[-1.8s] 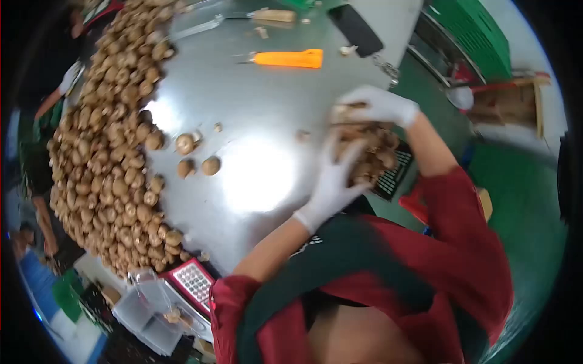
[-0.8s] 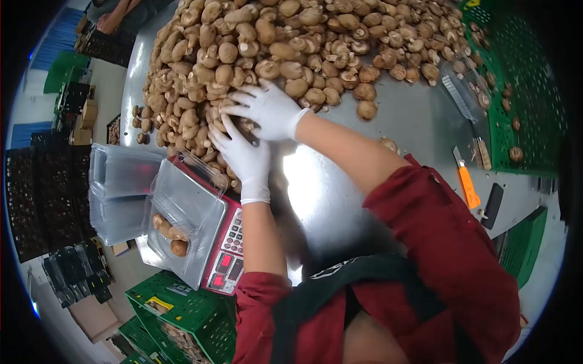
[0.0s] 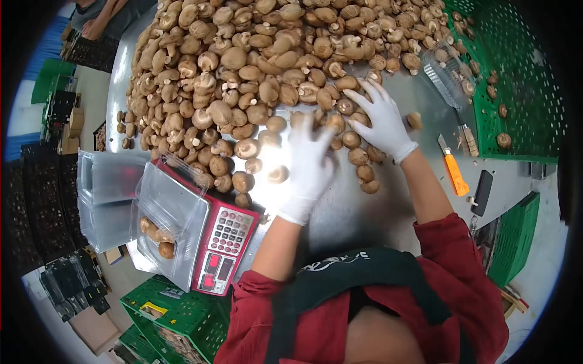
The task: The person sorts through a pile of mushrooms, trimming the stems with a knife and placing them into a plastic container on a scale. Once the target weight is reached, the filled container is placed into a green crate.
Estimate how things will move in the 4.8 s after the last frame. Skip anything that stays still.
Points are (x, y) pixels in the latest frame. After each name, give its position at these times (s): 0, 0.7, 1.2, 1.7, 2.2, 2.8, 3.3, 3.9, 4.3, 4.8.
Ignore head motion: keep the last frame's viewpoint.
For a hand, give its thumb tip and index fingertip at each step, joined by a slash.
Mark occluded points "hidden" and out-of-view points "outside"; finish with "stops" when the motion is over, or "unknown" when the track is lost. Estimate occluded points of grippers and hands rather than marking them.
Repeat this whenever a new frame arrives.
brown mushroom: hidden hidden hidden hidden hidden hidden hidden (334, 159) (326, 200) (314, 205)
brown mushroom: hidden hidden hidden hidden hidden hidden hidden hidden (331, 179) (319, 179)
left hand: (321, 151)/(329, 125) (269, 97)/(238, 77) (291, 152)/(287, 125) (306, 105)/(302, 83) (307, 133)/(300, 113) (360, 181)/(365, 157) (325, 120)/(338, 104) (314, 167)/(324, 146) (327, 183)/(333, 168) (302, 175)/(325, 168)
right hand: (354, 122)/(349, 93) (295, 93)/(281, 61) (354, 156)/(337, 135) (374, 152)/(378, 129) (403, 132)/(378, 131) (363, 168)/(360, 164) (389, 143)/(384, 142) (353, 169)/(352, 142) (346, 188)/(343, 170) (449, 169)/(453, 153)

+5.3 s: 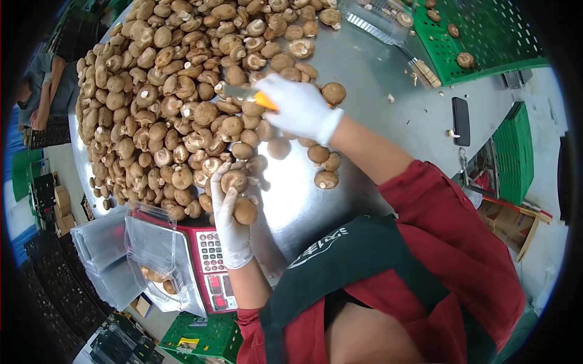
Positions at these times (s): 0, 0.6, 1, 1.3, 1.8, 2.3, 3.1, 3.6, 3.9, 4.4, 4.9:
orange utility knife: (265, 100) (326, 104) (338, 116) (332, 118) (345, 121) (286, 140) (362, 119) (325, 80) (345, 82) (390, 94) (424, 113)
brown mushroom: (244, 211) (246, 213) (247, 215) (241, 244) (154, 292) hidden hidden hidden hidden hidden hidden
brown mushroom: (234, 182) (241, 188) (246, 193) (239, 217) hidden hidden hidden hidden hidden hidden hidden
brown mushroom: hidden hidden (236, 176) (213, 202) (144, 280) hidden hidden hidden hidden hidden hidden
large brown mushroom: (333, 93) (333, 93) (333, 93) (333, 93) (333, 93) (333, 93) (333, 93) (338, 101) (341, 106) (370, 120) (365, 124)
left hand: (236, 187)/(226, 164) (260, 140)/(260, 110) (228, 197)/(235, 160) (194, 218)/(225, 194) (151, 285)/(129, 280) (207, 203)/(195, 185) (245, 164)/(263, 147) (282, 169)/(275, 157) (318, 161)/(302, 130) (345, 123)/(348, 105) (370, 138)/(361, 103)
right hand: (268, 112)/(259, 92) (301, 80)/(300, 93) (316, 110)/(312, 101) (320, 120)/(319, 97) (336, 127)/(334, 105) (278, 143)/(268, 127) (356, 120)/(347, 108) (330, 81)/(301, 65) (342, 92)/(316, 72) (382, 106)/(360, 81) (412, 115)/(401, 94)

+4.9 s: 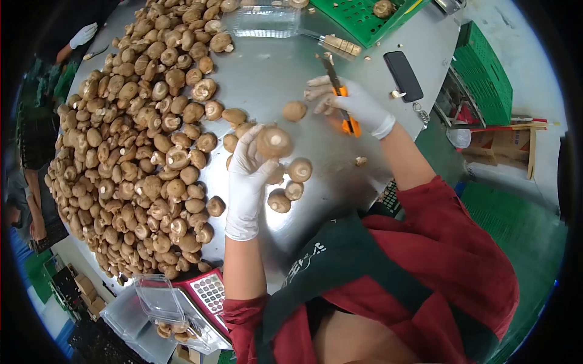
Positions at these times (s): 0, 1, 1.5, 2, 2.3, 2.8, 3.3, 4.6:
orange utility knife: (341, 96) (310, 140) (306, 140) (326, 121) (314, 120) (251, 127) (330, 84) (314, 177)
large brown mushroom: (274, 143) (262, 192) (256, 204) (169, 328) (174, 334) hidden hidden hidden
left hand: (279, 159)/(261, 125) (268, 216)/(244, 175) (268, 225)/(236, 189) (183, 328)/(159, 328) (179, 333)/(161, 332) (215, 213)/(197, 198) (255, 149)/(242, 134) (280, 187)/(258, 166)
right hand: (330, 103)/(310, 87) (305, 144)/(288, 135) (300, 146)/(284, 135) (319, 131)/(304, 122) (304, 126)/(292, 115) (247, 133)/(238, 122) (318, 91)/(302, 83) (269, 170)/(277, 170)

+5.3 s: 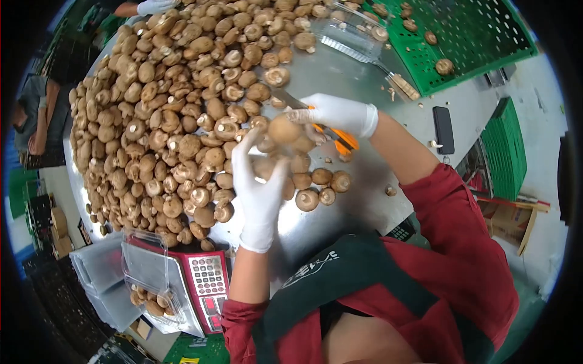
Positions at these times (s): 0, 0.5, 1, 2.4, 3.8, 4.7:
orange utility knife: (321, 126) (338, 142) (362, 153) (333, 163) (252, 146) (341, 150)
large brown mushroom: (285, 128) (231, 191) (147, 318) (158, 304) stops
left hand: (286, 163)/(261, 135) (208, 210)/(223, 192) (148, 329)/(137, 319) (184, 212)/(173, 194) (251, 213)/(246, 200) (227, 137)/(220, 124)
right hand: (288, 119)/(290, 129) (312, 133)/(303, 135) (337, 141)/(328, 140) (312, 169)/(302, 162) (216, 130)/(217, 143) (327, 157)/(318, 144)

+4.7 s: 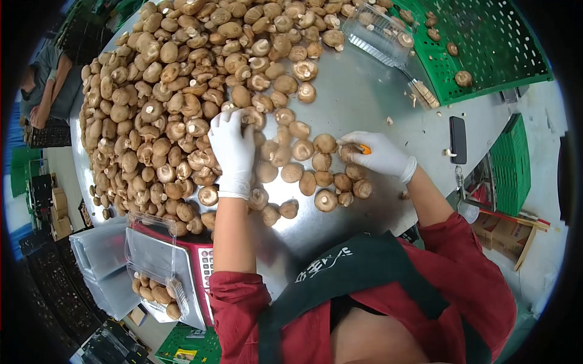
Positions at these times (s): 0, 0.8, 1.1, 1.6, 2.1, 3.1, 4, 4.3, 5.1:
orange utility knife: (364, 150) (313, 180) (314, 206) (361, 185) (289, 237) (319, 181) (260, 235) (240, 248) (207, 212)
large brown mushroom: (350, 152) (276, 189) (261, 227) (263, 243) (263, 250) (232, 289) (146, 313) (149, 317) (166, 316)
left hand: (250, 126)/(245, 113) (246, 206)/(270, 187) (273, 234)/(249, 204) (274, 254)/(256, 224) (250, 259)/(256, 228) (239, 304)/(229, 265) (148, 310)/(131, 304) (149, 311)/(135, 309) (164, 308)/(153, 306)
right hand: (351, 156)/(342, 142) (290, 199)/(278, 174) (301, 211)/(277, 195) (305, 183)/(284, 159) (283, 231)/(252, 224) (314, 178)/(288, 163) (260, 237)/(232, 228) (238, 248)/(216, 243) (204, 222)/(199, 214)

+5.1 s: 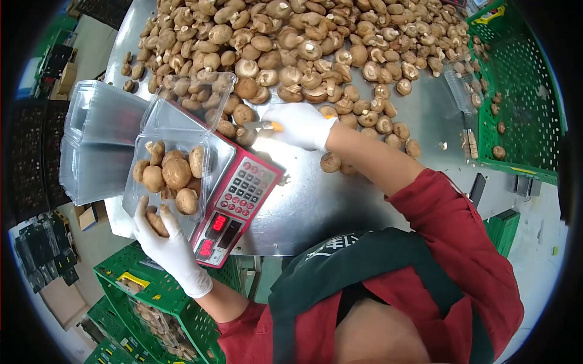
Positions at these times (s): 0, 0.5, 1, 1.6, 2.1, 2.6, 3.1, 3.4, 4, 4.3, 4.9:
orange utility knife: (278, 126) (318, 155) (268, 181) (172, 147) (229, 132) (247, 205) (246, 155) (250, 139) (249, 152) (247, 154) (250, 189)
clear plastic clamshell container: (173, 168) (173, 168) (173, 168) (171, 181) (164, 193) (170, 189) (167, 163) (171, 155) (177, 187) (171, 190) (177, 217)
large brown mushroom: (177, 172) (177, 172) (177, 172) (177, 172) (177, 172) (184, 176) (176, 147) (187, 142) (179, 167) (178, 166) (186, 189)
large brown mushroom: (157, 221) (246, 212) (233, 234) (153, 233) (110, 228) (136, 203) (131, 183) (126, 162) (162, 254) (195, 252) (198, 272)
brown mushroom: hidden (274, 165) (231, 195) hidden hidden hidden hidden hidden hidden hidden hidden
left hand: (161, 208)/(147, 200) (257, 200)/(243, 172) (244, 215)/(223, 204) (139, 186)/(129, 171) (108, 213)/(101, 207) (139, 195)/(138, 187) (122, 160)/(135, 161) (123, 146)/(126, 129) (166, 241)/(148, 225) (179, 240)/(151, 223) (194, 266)/(198, 265)
right hand: (268, 134)/(264, 124) (283, 148)/(296, 156) (236, 209)/(234, 183) (173, 162)/(153, 152) (206, 153)/(199, 137) (218, 215)/(209, 201) (211, 160)/(204, 145) (227, 154)/(218, 139) (205, 151)/(206, 149) (211, 161)/(209, 153) (223, 190)/(213, 177)

